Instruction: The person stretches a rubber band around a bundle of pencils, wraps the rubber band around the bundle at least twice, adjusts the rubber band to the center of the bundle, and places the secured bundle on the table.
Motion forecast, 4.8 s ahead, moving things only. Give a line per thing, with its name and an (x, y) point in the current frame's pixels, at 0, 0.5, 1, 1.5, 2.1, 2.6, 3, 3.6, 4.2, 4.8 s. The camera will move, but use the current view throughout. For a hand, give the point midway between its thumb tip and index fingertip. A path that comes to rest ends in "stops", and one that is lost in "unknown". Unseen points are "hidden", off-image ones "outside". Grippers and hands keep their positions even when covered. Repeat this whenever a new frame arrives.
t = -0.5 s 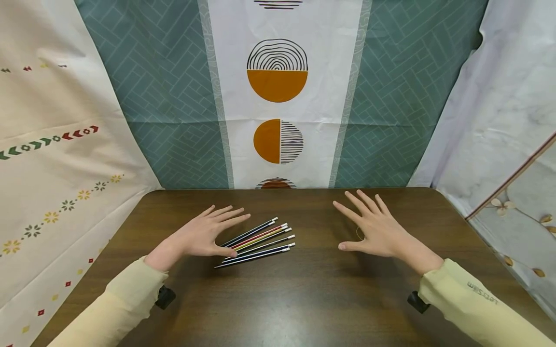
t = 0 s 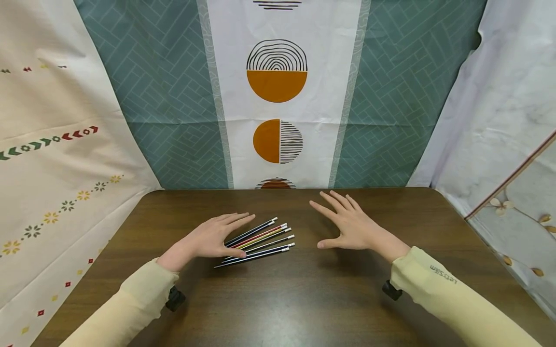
left hand: (247, 236) (250, 239) (251, 242) (253, 245) (255, 247) (255, 244) (246, 241) (242, 240) stops
right hand: (312, 223) (298, 226) (287, 229) (281, 234) stops

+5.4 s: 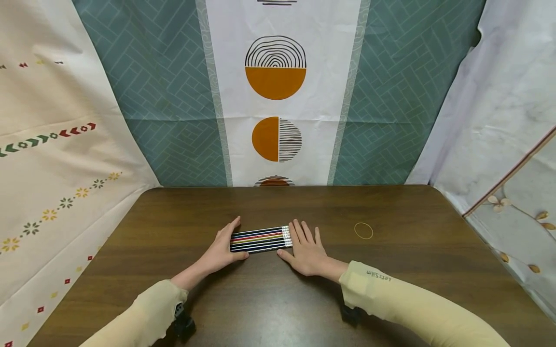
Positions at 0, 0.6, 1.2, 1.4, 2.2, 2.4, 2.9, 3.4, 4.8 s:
left hand: (241, 236) (241, 235) (244, 236) (245, 237) (246, 241) (246, 241) (246, 242) (248, 243) (261, 255)
right hand: (281, 236) (276, 233) (268, 236) (268, 236) (269, 239) (268, 239) (271, 241) stops

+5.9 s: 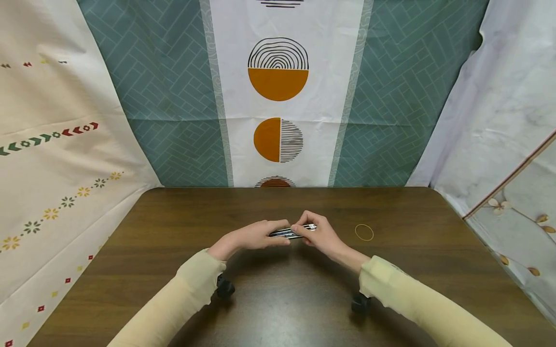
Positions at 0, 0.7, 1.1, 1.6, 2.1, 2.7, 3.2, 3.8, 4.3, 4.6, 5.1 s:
bundle of pencils: (282, 233) (288, 235) (291, 238) (291, 238) (290, 239) (289, 240) (292, 236) (292, 234) (295, 238) stops
left hand: (287, 242) (294, 244) (295, 245) (295, 245) (296, 247) (296, 248) (297, 244) (294, 244) (298, 243) (302, 246) (304, 246)
right hand: (291, 229) (303, 228) (308, 224) (309, 225) (310, 228) (312, 227) (314, 229) (314, 228) (312, 233) stops

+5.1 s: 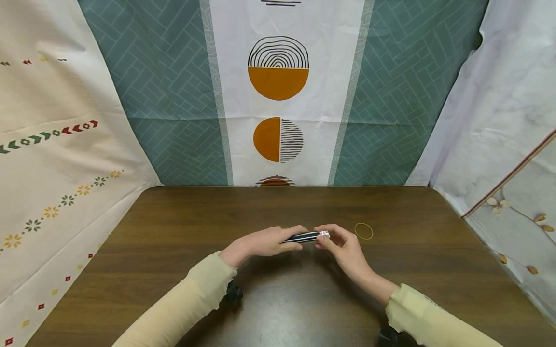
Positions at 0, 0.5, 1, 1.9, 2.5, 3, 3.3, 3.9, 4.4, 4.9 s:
bundle of pencils: (295, 238) (295, 237) (294, 236) (285, 236) (286, 235) (284, 232) (283, 231) (287, 232) stops
yellow rubber band: (364, 230) (364, 230) (364, 230) (364, 230) (362, 230) (362, 231) (359, 234) (351, 235) (344, 237) (331, 234)
left hand: (304, 245) (304, 240) (303, 238) (294, 241) (294, 240) (292, 238) (291, 237) (296, 239) stops
right hand: (314, 234) (317, 229) (316, 232) (355, 230) (362, 237) (364, 238) (360, 236) (364, 241) (341, 236) (327, 232)

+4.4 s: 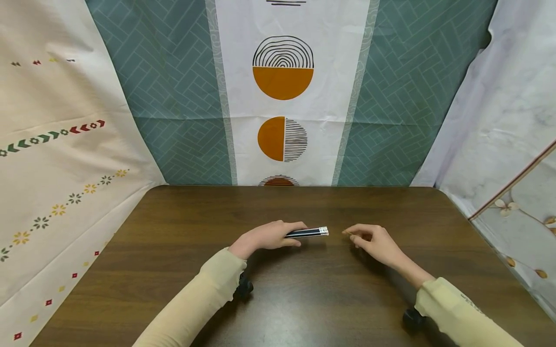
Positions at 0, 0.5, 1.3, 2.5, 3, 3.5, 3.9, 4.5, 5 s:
bundle of pencils: (294, 234) (294, 235) (299, 234) (290, 206) (291, 207) (296, 206) (301, 210) (302, 218) (303, 235)
yellow rubber band: (348, 237) (335, 234) (314, 230) (307, 220) (308, 219) (328, 198) (323, 206) (321, 212) (318, 226)
left hand: (302, 240) (302, 242) (308, 242) (300, 204) (302, 206) (305, 203) (308, 209) (310, 220) (308, 240)
right hand: (345, 237) (331, 232) (311, 230) (307, 245) (306, 241) (352, 187) (332, 195) (318, 203) (310, 215)

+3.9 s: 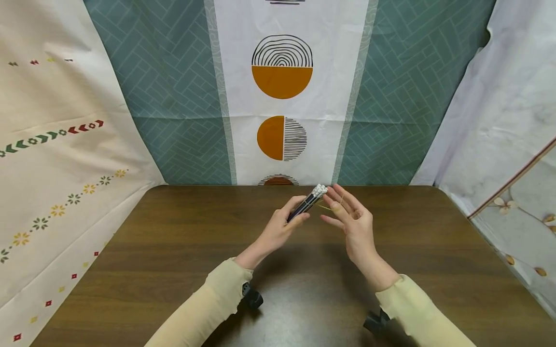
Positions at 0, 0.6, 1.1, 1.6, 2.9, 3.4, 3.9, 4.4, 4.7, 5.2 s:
bundle of pencils: (301, 209) (302, 217) (303, 234) (310, 251) (298, 225) (299, 227) (301, 230) (301, 233) stops
yellow rubber band: (323, 204) (321, 210) (318, 224) (322, 237) (321, 220) (316, 223) (317, 229) (317, 233) (316, 233) (312, 236)
left hand: (308, 208) (310, 219) (308, 239) (316, 258) (306, 228) (307, 231) (309, 237) (304, 243) stops
right hand: (331, 194) (318, 202) (310, 214) (309, 213) (313, 217) (312, 221) (317, 230) (318, 234) (316, 234) (308, 239)

